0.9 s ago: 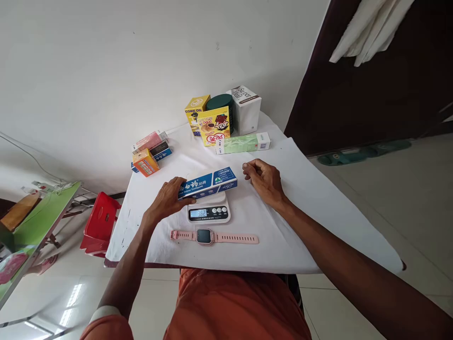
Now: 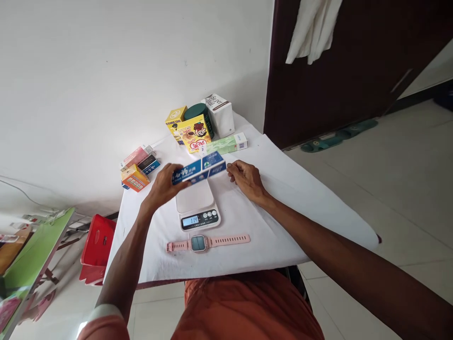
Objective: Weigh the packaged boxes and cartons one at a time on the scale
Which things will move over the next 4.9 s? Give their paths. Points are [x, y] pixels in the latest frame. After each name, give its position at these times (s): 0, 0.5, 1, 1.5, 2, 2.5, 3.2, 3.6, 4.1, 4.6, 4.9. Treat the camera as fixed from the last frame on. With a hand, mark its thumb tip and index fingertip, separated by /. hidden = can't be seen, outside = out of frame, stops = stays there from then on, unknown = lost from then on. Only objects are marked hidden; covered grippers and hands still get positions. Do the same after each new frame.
blue toothpaste box: [199, 170] [228, 133] [218, 139] stops
orange soap pack: [134, 178] [134, 178] [135, 180] [136, 181] [172, 186] [185, 185] [188, 185] [211, 147] [230, 155] stops
left hand: [190, 180]/[185, 169] [219, 143]/[217, 135] [147, 166]/[128, 158] [141, 176]/[123, 176] [178, 181]/[157, 168] [199, 188]/[168, 167] [190, 193]/[186, 171] [213, 155]/[200, 137] [232, 157]/[221, 145] [140, 159]/[130, 154] [144, 162]/[136, 162]
right hand: [225, 163]/[229, 174] [229, 161]/[230, 174] [223, 167]/[228, 179] [224, 167]/[228, 179] [223, 169]/[228, 180] [223, 168]/[228, 180] [222, 169]/[228, 181] [232, 162]/[234, 169] [226, 178]/[230, 181] [226, 172]/[229, 179] [225, 169]/[229, 179]

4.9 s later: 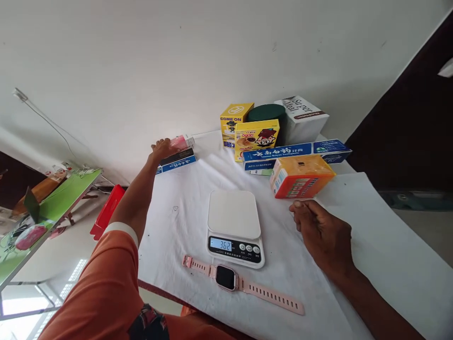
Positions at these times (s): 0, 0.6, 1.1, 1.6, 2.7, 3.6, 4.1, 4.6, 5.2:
pink and white toothpaste box: [177, 144] [226, 195] [239, 211] [239, 211] [272, 151] stops
black and white R&O box: [177, 156] [177, 156] [177, 156] [177, 156] [182, 156] [225, 187] [241, 211] [241, 210] [276, 132]
left hand: [180, 150]/[171, 147] [218, 208]/[211, 189] [231, 218]/[226, 188] [228, 222]/[229, 199] [188, 155]/[180, 142] [212, 197]/[208, 182] [230, 215]/[226, 195] [229, 218]/[230, 196] [257, 147]/[255, 136]

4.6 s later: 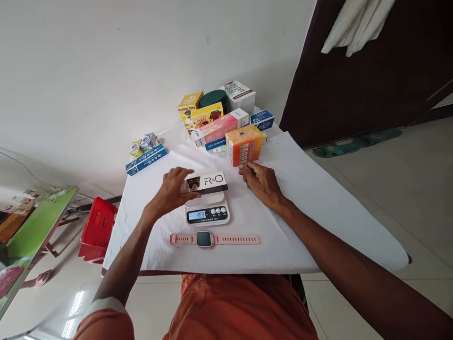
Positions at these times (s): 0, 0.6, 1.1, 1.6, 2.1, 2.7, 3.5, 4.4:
black and white R&O box: [206, 183] [217, 114] stops
blue toothpaste box: [147, 160] [147, 160] [147, 160] [149, 160] [149, 170] [183, 182] [196, 188] [243, 119]
left hand: [198, 192]/[196, 175] [206, 129]/[203, 120] [184, 142]/[177, 133] [150, 167]/[137, 161] [151, 181]/[142, 176] [173, 197]/[168, 182] [176, 187]/[166, 163] [230, 133]/[221, 120]

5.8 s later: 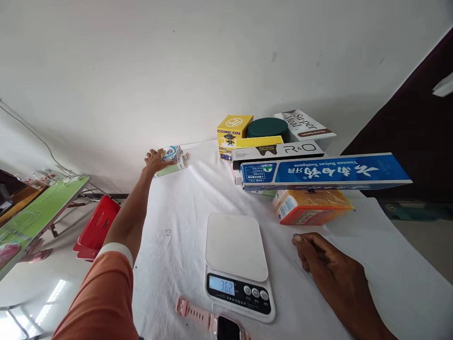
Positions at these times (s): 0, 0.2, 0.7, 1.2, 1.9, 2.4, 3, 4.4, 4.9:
small yellow and white soap box: hidden hidden [160, 161] [191, 207] [232, 256] [235, 239] [281, 155] [264, 126] [264, 126]
left hand: [176, 162]/[163, 152] [175, 166]/[165, 153] [170, 176]/[164, 156] [194, 225]/[193, 189] [240, 249]/[229, 198] [247, 252]/[231, 227] [268, 172]/[266, 141] [178, 171]/[166, 157] [167, 186]/[162, 173]

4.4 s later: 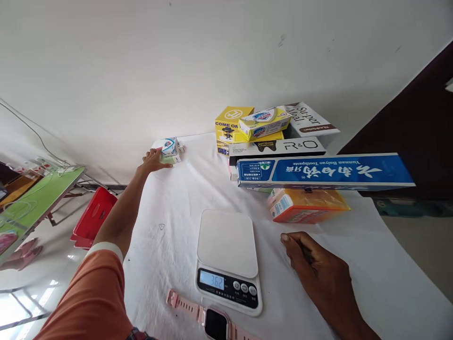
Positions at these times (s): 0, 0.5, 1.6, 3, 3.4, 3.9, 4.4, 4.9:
light green toothpaste box: [168, 160] [168, 167] [228, 251] [308, 126] [302, 132] stops
small white and blue soap box: [169, 146] [169, 146] [169, 146] [169, 146] [169, 146] [172, 146] [174, 157] [211, 215]
left hand: [174, 165]/[162, 150] [162, 181]/[157, 167] [204, 259]/[203, 215] [290, 143]/[287, 119] [173, 135]/[168, 129] [179, 146]/[168, 150] [177, 169]/[173, 158] [208, 229]/[207, 209]
right hand: [283, 237]/[288, 253] [283, 238]/[287, 252] [288, 242]/[290, 257] [293, 239]/[301, 258] [287, 239]/[293, 257] [283, 234]/[287, 250] [281, 234]/[286, 250] [282, 239]/[285, 251]

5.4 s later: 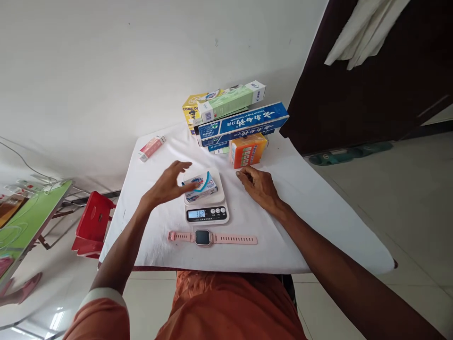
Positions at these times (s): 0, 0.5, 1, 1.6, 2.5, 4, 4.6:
small white and blue soap box: [200, 185] [202, 184] [199, 161] [239, 102] [224, 78] [197, 95] [197, 95]
left hand: [198, 184]/[194, 166] [203, 194]/[202, 171] [202, 170]/[200, 152] [238, 113]/[237, 99] [223, 91]/[215, 79] [170, 124]/[163, 120] [156, 155]/[152, 154]

